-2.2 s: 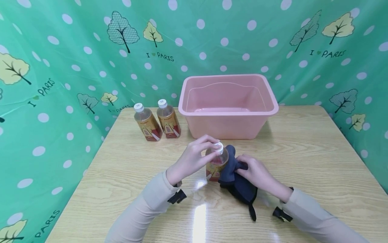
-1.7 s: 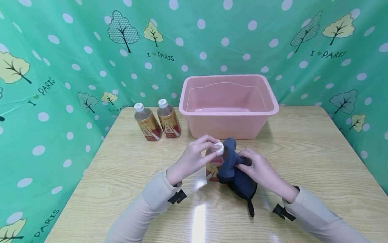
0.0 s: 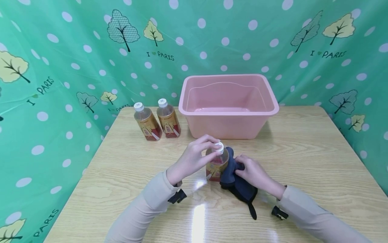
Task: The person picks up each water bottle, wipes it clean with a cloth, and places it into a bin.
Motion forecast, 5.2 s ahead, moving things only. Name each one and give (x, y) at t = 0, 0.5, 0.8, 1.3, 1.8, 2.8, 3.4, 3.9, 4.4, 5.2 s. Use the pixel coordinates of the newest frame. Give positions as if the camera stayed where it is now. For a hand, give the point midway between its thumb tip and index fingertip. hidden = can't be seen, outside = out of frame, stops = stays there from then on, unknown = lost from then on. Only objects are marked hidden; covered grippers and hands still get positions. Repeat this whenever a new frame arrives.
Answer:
dark gray cloth: (237, 180) (238, 182) (239, 182) (241, 181) (243, 180) (244, 180) (243, 178) (240, 174) (238, 171) (237, 175)
right hand: (233, 169) (232, 169) (233, 170) (237, 169) (241, 169) (242, 170) (242, 168) (240, 164) (238, 162) (235, 166)

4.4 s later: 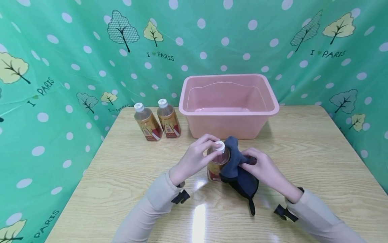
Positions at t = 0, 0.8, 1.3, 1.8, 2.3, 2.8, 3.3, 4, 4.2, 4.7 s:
dark gray cloth: (238, 171) (237, 175) (240, 180) (239, 178) (237, 171) (237, 171) (237, 177) (238, 181) (238, 179) (238, 171)
right hand: (238, 162) (236, 166) (234, 169) (235, 168) (236, 163) (236, 162) (235, 166) (233, 169) (234, 168) (236, 162)

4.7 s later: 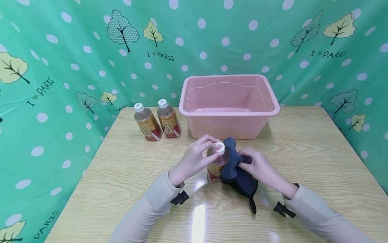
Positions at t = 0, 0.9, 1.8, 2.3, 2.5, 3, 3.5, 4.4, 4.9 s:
tea bottle with white cap: (216, 164) (217, 164) (218, 164) (218, 163) (219, 160) (220, 141) (229, 109) (250, 80) (252, 88)
dark gray cloth: (238, 171) (238, 176) (240, 181) (243, 181) stops
left hand: (219, 152) (219, 153) (220, 153) (220, 153) (219, 151) (221, 123) (233, 81) (260, 48) (261, 62)
right hand: (236, 163) (235, 166) (233, 169) (237, 169) (239, 170) stops

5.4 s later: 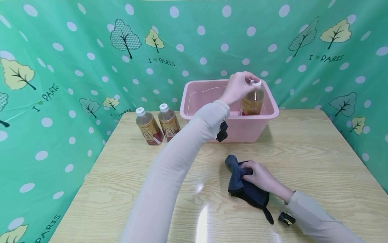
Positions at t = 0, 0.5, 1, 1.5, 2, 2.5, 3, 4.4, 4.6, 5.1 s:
tea bottle with white cap: (253, 101) (253, 108) (253, 110) stops
left hand: (259, 82) (258, 95) (257, 101) (256, 104) (255, 105) (246, 101) (224, 100) (165, 100) (164, 102) (163, 106)

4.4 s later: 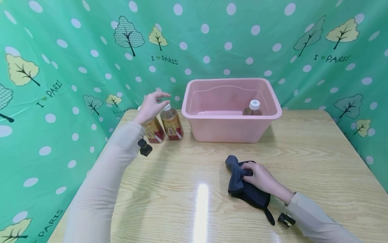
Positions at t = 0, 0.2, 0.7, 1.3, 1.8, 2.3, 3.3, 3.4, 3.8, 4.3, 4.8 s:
tea bottle with white cap: (172, 123) (172, 123) (171, 123) (172, 125) (175, 130) (183, 139) (208, 155) (209, 156) (215, 159) stops
dark gray cloth: (246, 185) (246, 185) (246, 185) (246, 185) (246, 185) (246, 185) (246, 185) (246, 185) (246, 185) (247, 184) (242, 175)
left hand: (167, 98) (166, 100) (165, 104) (165, 107) (166, 112) (177, 121) (206, 138) (208, 139) (215, 144) (216, 147) (216, 147)
right hand: (240, 176) (240, 176) (240, 176) (240, 176) (240, 176) (240, 176) (240, 176) (240, 176) (240, 176) (242, 174) (240, 165)

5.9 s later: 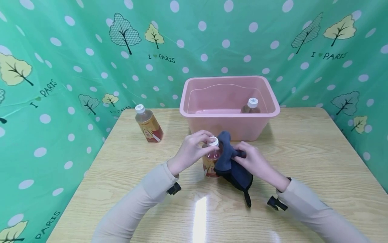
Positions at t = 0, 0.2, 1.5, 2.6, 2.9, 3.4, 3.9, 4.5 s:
dark gray cloth: (232, 165) (233, 168) (236, 175) (234, 164) (233, 165) (233, 170) (235, 173) (235, 173)
right hand: (231, 156) (231, 158) (230, 164) (230, 152) (230, 155) (230, 159) stops

